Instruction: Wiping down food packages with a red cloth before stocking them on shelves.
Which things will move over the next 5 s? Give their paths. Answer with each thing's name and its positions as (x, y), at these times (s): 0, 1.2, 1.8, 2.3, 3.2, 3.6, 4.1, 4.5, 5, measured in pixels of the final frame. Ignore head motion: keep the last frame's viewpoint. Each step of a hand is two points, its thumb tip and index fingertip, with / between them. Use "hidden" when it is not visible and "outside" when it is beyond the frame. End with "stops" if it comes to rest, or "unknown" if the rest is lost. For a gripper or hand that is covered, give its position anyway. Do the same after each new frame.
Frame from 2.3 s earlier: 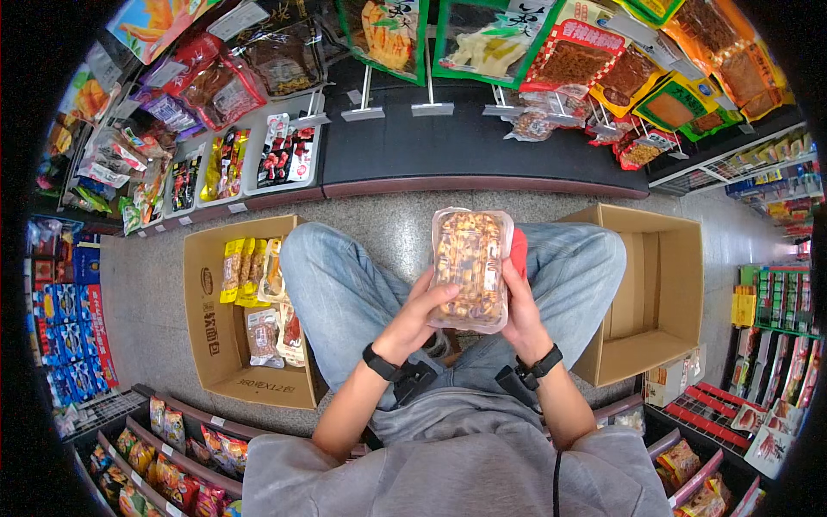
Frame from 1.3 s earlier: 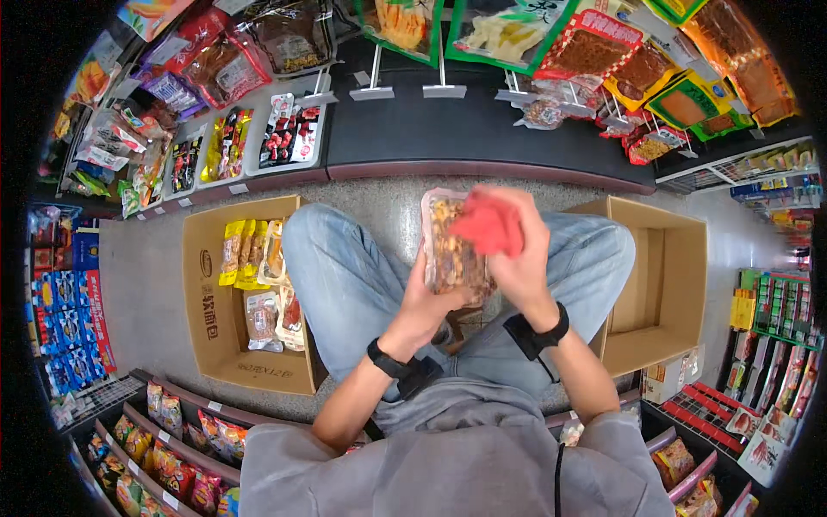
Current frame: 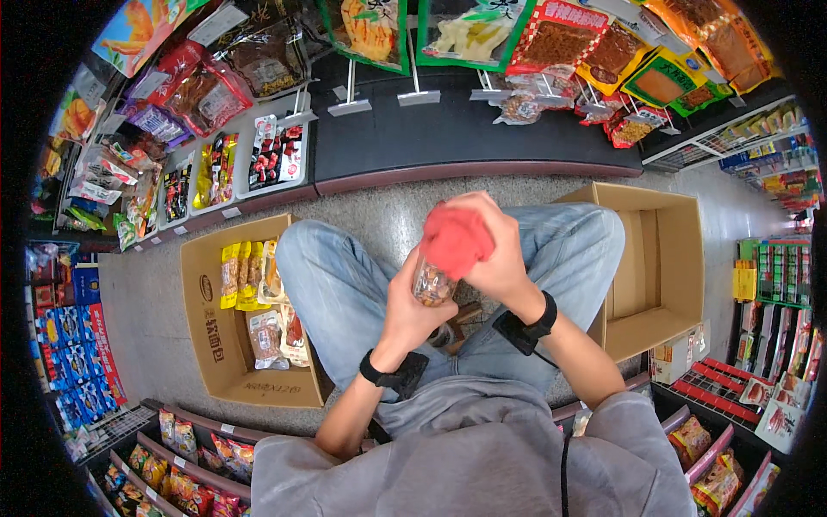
clear tray of nuts with red label: (435, 274) (385, 229) (380, 224) (364, 219) (414, 246) (423, 236) (390, 230) (403, 238) (399, 245)
red cloth: (456, 239) (443, 295) (434, 279) (425, 258) (410, 306) (438, 293) (456, 275) (446, 247) (446, 253)
left hand: (455, 302)/(439, 244) (391, 258)/(370, 222) (386, 241)/(380, 222) (386, 239)/(383, 219) (410, 265)/(405, 251) (419, 268)/(404, 244) (421, 267)/(397, 238) (438, 281)/(414, 245) (430, 280)/(408, 254)
right hand: (443, 254)/(445, 217) (428, 293)/(443, 260) (425, 281)/(437, 243) (418, 264)/(430, 213) (415, 343)/(384, 325) (441, 311)/(422, 289) (434, 287)/(452, 236) (436, 256)/(449, 213) (435, 266)/(438, 233)

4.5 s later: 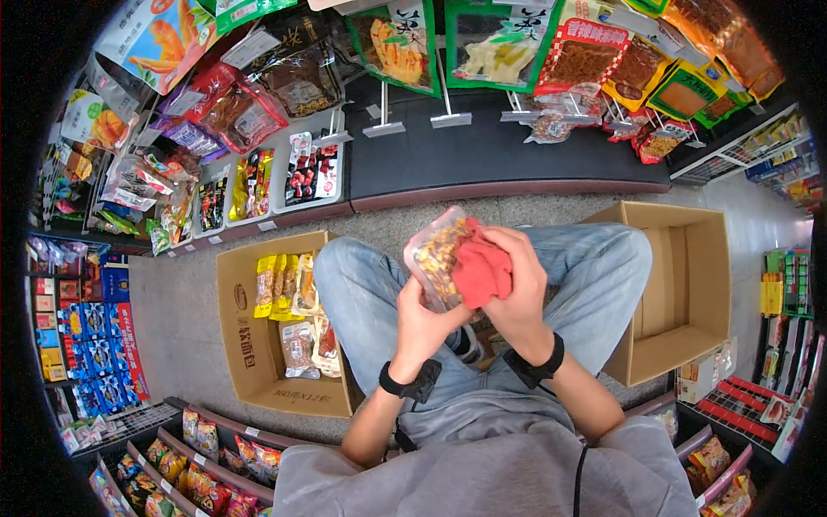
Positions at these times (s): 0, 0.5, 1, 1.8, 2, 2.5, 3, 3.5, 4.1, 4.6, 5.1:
clear tray of nuts with red label: (439, 258) (435, 265) (428, 273) (451, 285) (459, 288) (446, 261) (448, 259) (463, 260) (545, 298) (657, 357) (666, 314)
red cloth: (481, 269) (481, 274) (509, 268) (512, 249) (521, 245) (472, 280) (487, 303) (521, 233) (579, 341) (686, 316) (683, 357)
left hand: (472, 300)/(450, 266) (465, 299)/(444, 274) (440, 291)/(423, 268) (430, 305)/(418, 266) (451, 309)/(423, 258) (429, 288)/(410, 261) (397, 279)/(414, 260) (405, 268)/(421, 250) (473, 252)/(520, 260) (623, 295)/(627, 301) (659, 309)/(653, 280)
right hand: (471, 278)/(484, 237) (470, 287)/(473, 255) (490, 284)/(501, 254) (502, 255)/(514, 225) (506, 253)/(524, 223) (456, 298)/(468, 269) (465, 300)/(505, 253) (498, 260)/(523, 224) (592, 310)/(568, 248) (683, 337)/(666, 329) (671, 337)/(661, 317)

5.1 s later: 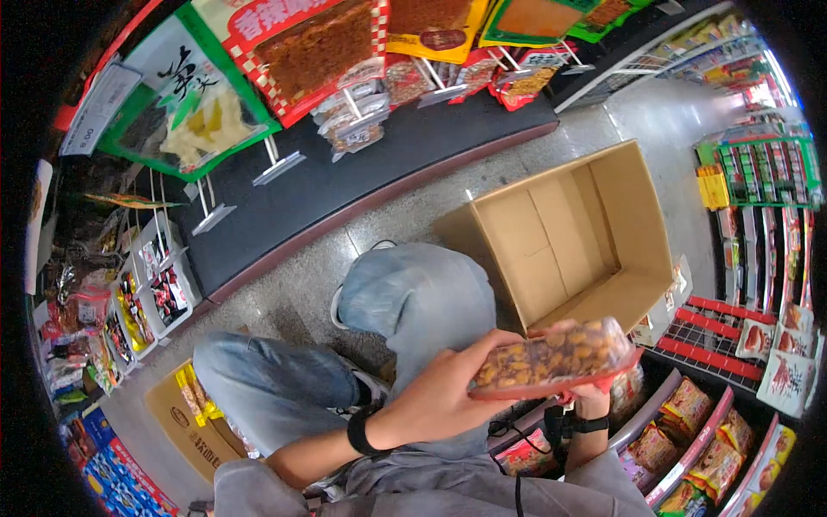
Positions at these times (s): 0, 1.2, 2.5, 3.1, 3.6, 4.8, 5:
clear tray of nuts with red label: (553, 359) (598, 362) (665, 281) (517, 255) hidden hidden hidden
red cloth: (594, 386) (609, 400) (666, 320) (534, 251) (566, 265) (441, 235) (431, 244)
left hand: (521, 393)/(514, 339) (387, 486)/(372, 451) (465, 486)/(467, 442) (421, 275)/(417, 233) (483, 272)/(488, 237) (363, 187)/(331, 165) (360, 154)/(329, 134)
right hand: (569, 378)/(562, 328) (600, 393)/(599, 350) (671, 300)/(682, 287) (526, 255)/(523, 248) (560, 274)/(560, 267) (415, 234)/(437, 211) (415, 250)/(432, 225)

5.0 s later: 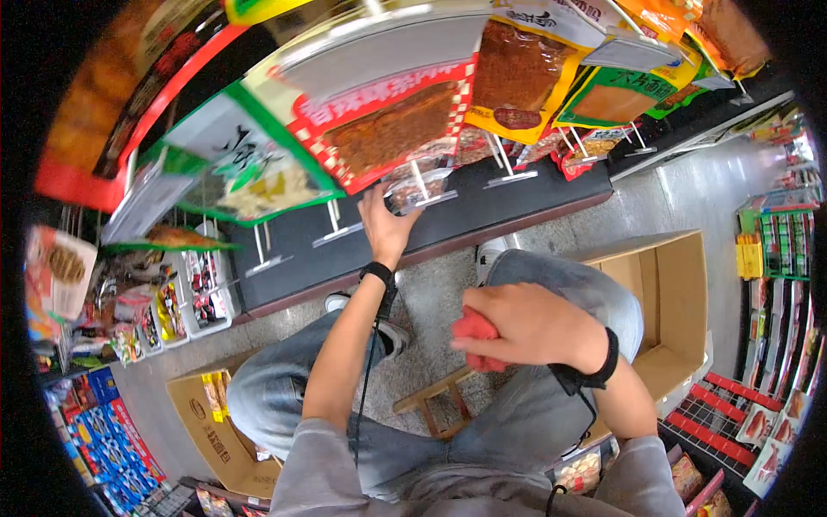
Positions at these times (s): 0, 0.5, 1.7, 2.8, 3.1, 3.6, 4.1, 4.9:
red cloth: (478, 339) (472, 325) (422, 415) (440, 414) (436, 419) (442, 425) (446, 434) (426, 420)
white and clear peanut bag: (413, 191) (418, 219) (362, 361) (397, 407) (409, 431) (407, 430) (404, 418) (396, 405)
left hand: (417, 210)/(388, 184) (418, 228)/(398, 211) (331, 406)/(361, 348) (371, 399)/(412, 369) (386, 404)/(421, 371) (385, 412)/(425, 373) (392, 416)/(418, 372) (380, 402)/(422, 374)
right hand: (464, 345)/(482, 318) (465, 328)/(482, 303) (368, 489)/(382, 475) (420, 461)/(396, 438) (428, 468)/(397, 435) (441, 464)/(415, 425) (445, 470)/(413, 448) (441, 452)/(405, 428)

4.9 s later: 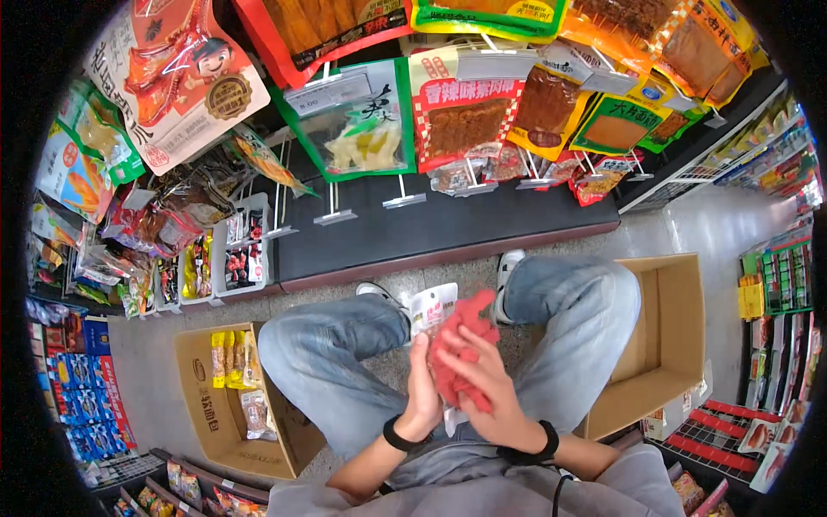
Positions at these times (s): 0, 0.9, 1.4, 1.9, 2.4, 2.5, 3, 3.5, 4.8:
red cloth: (463, 346) (498, 355) (464, 366) (452, 347) (458, 335) (469, 321) (474, 323) (459, 330) (602, 334)
white and clear peanut bag: (435, 336) (440, 360) (428, 351) (436, 384) (443, 384) (445, 375) (445, 378) (437, 380) (594, 333)
left hand: (419, 337)/(455, 325) (442, 361)/(421, 334) (418, 342)/(410, 308) (422, 352)/(437, 321) (434, 356)/(440, 318) (436, 355)/(442, 316) (429, 360)/(439, 322) (412, 357)/(428, 321) (448, 242)/(450, 241)
right hand: (469, 389)/(446, 346) (485, 341)/(463, 325) (464, 378)/(458, 325) (453, 380)/(437, 330) (458, 367)/(452, 320) (462, 356)/(462, 306) (472, 342)/(465, 297) (452, 366)/(444, 326) (597, 334)/(601, 333)

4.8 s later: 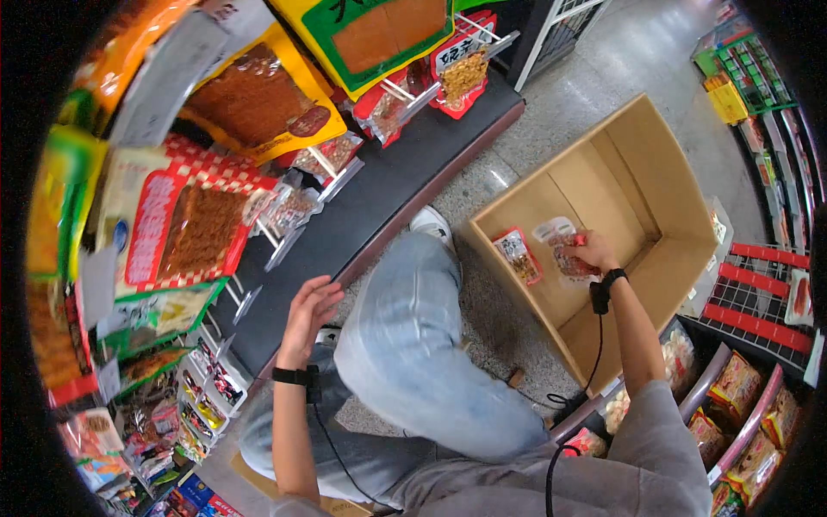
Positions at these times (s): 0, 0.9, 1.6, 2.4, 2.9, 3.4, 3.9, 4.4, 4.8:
red cloth: (578, 242) (548, 287) (576, 264) (588, 253) (471, 384) (461, 317) (478, 316) (493, 311) (530, 244)
white and clear peanut bag: (566, 249) (554, 229) (554, 229) hidden hidden hidden hidden hidden hidden
left hand: (323, 290)/(331, 279) (305, 227)/(293, 218) (332, 246)/(320, 241) (294, 449)/(278, 438) (306, 394)/(302, 384) (307, 400)/(302, 392) (260, 323)/(259, 313) (247, 322)/(245, 314) (247, 320)/(241, 314)
right hand: (571, 246)/(577, 240) (538, 275)/(537, 276) (566, 246)/(558, 252) (589, 227)/(584, 227) (474, 425)/(444, 325) (477, 318)/(429, 254) (497, 326)/(453, 241) (522, 317)/(477, 234) (558, 226)/(530, 179)

